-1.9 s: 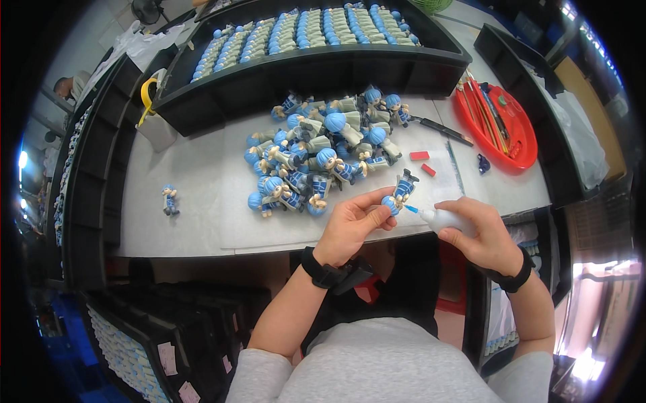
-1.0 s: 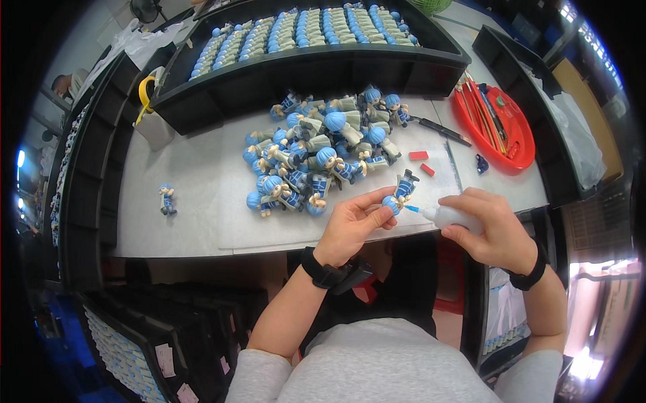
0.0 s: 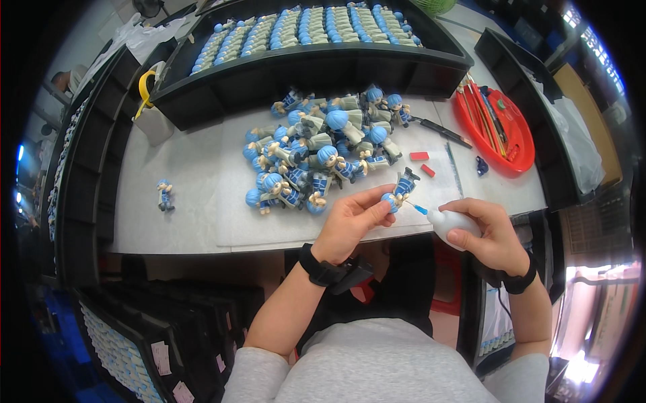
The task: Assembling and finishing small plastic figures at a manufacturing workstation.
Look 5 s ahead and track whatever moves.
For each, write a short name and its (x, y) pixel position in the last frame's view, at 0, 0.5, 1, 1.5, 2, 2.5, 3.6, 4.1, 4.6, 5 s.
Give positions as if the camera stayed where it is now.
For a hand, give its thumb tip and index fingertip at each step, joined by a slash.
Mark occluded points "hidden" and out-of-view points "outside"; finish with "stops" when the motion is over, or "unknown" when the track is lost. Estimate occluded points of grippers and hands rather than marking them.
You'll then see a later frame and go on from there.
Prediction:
blue-haired plastic figure: (400, 190) (402, 193) (401, 195) (389, 203) (389, 203) (390, 202) (391, 202) (401, 192) stops
white glue bottle with blue nozzle: (451, 225) (494, 201) (534, 169) (527, 124) (521, 125) stops
red-handled paintbrush: hidden hidden hidden hidden hidden (476, 102) (518, 88) (494, 224) (438, 256) (447, 255)
left hand: (386, 205)/(393, 188) (386, 205)/(394, 189) (385, 206)/(393, 192) (376, 212)/(384, 200) (376, 212)/(384, 201) (377, 213)/(384, 202) (378, 212)/(385, 201) (390, 202)/(395, 191) stops
right hand: (451, 236)/(448, 215) (504, 201)/(495, 181) (545, 167)/(536, 156) (524, 124)/(529, 119) (527, 123)/(535, 120) (477, 111)/(476, 107) (514, 79)/(514, 89) (486, 228)/(485, 219) (424, 262)/(430, 246) (428, 250)/(432, 242)

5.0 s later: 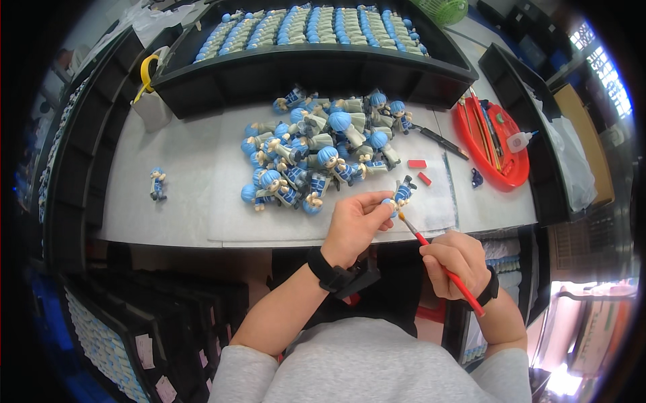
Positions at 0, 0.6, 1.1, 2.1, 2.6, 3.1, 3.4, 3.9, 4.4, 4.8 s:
red-handled paintbrush: (440, 263) (440, 271) (437, 267) (466, 256) (447, 277) (528, 164) (502, 121) hidden hidden hidden
left hand: (390, 205)/(393, 194) (392, 207)/(394, 196) (393, 209)/(396, 198) (393, 213)/(395, 202) (395, 215)/(393, 203) (383, 213)/(384, 204) (380, 215)/(384, 207) (384, 210)/(390, 200) (382, 203)/(390, 198) (381, 205)/(387, 192)
right hand: (421, 257)/(426, 249) (419, 259)/(424, 255) (417, 259)/(423, 254) (463, 256)/(460, 248) (425, 269)/(427, 266) (523, 168)/(527, 152) (506, 127)/(497, 113) (497, 115)/(488, 97) (407, 225)/(412, 200) (405, 225)/(413, 205)

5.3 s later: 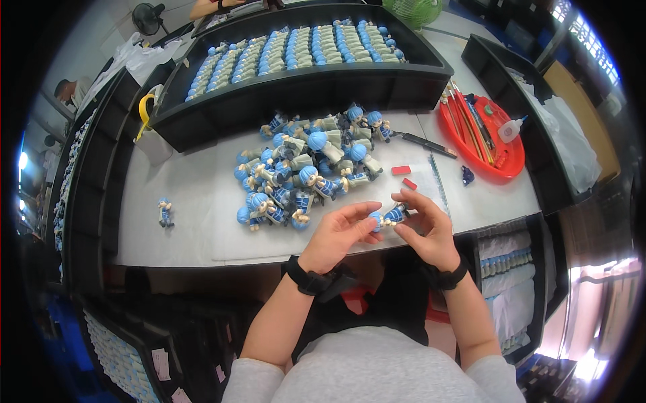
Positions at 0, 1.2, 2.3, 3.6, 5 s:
blue-haired plastic figure: (390, 218) (376, 203) (376, 203) (376, 203) (382, 217)
black utility knife: (426, 144) (406, 216) (402, 213) (402, 215) (428, 155)
left hand: (372, 222)/(378, 207) (373, 217)/(369, 205) (376, 219)/(370, 205) (377, 220)/(369, 205) (361, 206)/(375, 200)
right hand: (402, 225)/(403, 195) (407, 221)/(406, 208) (393, 217)/(406, 213) (393, 220)/(405, 217) (395, 227)/(393, 192)

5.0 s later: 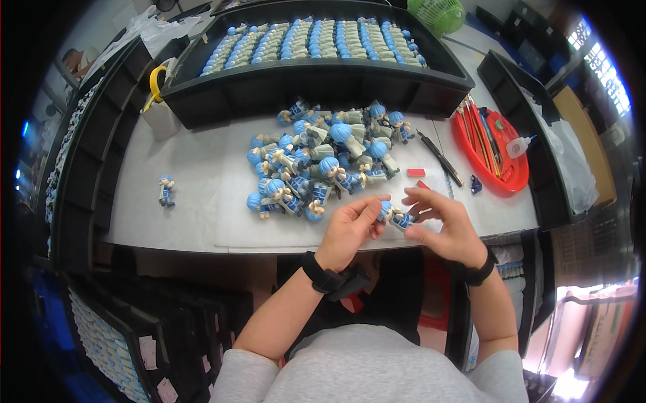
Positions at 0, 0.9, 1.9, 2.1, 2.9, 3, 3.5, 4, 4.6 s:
blue-haired plastic figure: (397, 217) (391, 213) (525, 312) (511, 346) hidden hidden hidden hidden hidden
blue-haired plastic figure: (342, 177) (342, 177) hidden hidden hidden hidden hidden (396, 206) (389, 209)
left hand: (377, 203)/(390, 199) (376, 205)/(383, 194) (343, 204)/(351, 187) (338, 200)/(346, 185) (373, 210)/(375, 204) (389, 225)/(391, 217) (318, 170)/(336, 156) (384, 214)/(384, 180) (376, 199)/(384, 185)
right hand: (410, 227)/(411, 193) (391, 236)/(402, 205) (519, 312)/(528, 308) (509, 349)/(513, 345) (506, 357)/(504, 356) (510, 344)/(513, 350) (471, 247)/(471, 235) (398, 226)/(412, 194) (385, 234)/(401, 216)

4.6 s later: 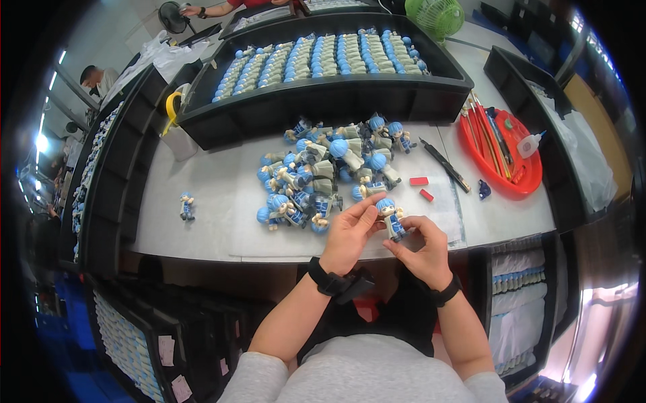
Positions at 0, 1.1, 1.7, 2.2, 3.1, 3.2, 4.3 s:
blue-haired plastic figure: (391, 219) (385, 221) (388, 232) (394, 237) (550, 326) (548, 335) (527, 353)
left hand: (376, 209)/(385, 195) (376, 214)/(380, 195) (385, 227)/(387, 205) (391, 231)/(397, 213) (361, 215)/(366, 201) (362, 216)/(367, 202) (344, 203)/(349, 191)
right hand: (388, 243)/(403, 225) (401, 233)/(403, 217) (411, 216)/(412, 215) (449, 244)/(444, 234) (542, 327)/(549, 323) (543, 337)/(549, 335) (524, 357)/(528, 354)

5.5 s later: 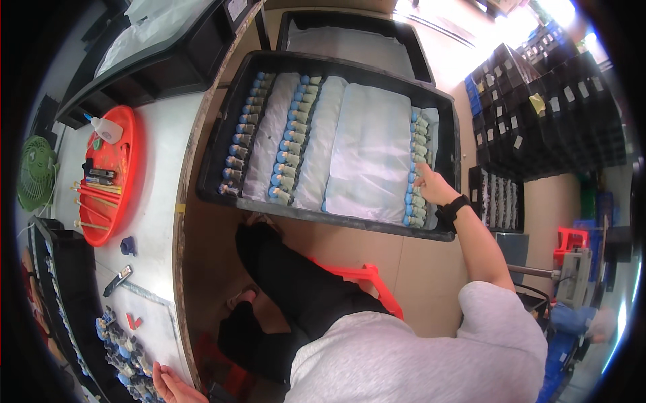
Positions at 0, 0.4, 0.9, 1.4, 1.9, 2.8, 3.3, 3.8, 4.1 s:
blue-haired plastic figure: (147, 360) (147, 360) (147, 360) (147, 360) (142, 368) (163, 366) stops
left hand: (163, 376)/(156, 366) (163, 377)/(156, 367) (165, 377)/(157, 368) (193, 382)/(183, 373) (154, 367)/(150, 367) (164, 372)/(151, 359) stops
right hand: (423, 189)/(413, 174) (424, 168)/(417, 164) (409, 134)/(410, 123) (310, 139)/(298, 126) (164, 354)/(145, 350) (178, 367)/(161, 358) (182, 375)/(161, 358) (187, 374)/(163, 357) (187, 373)/(162, 357)

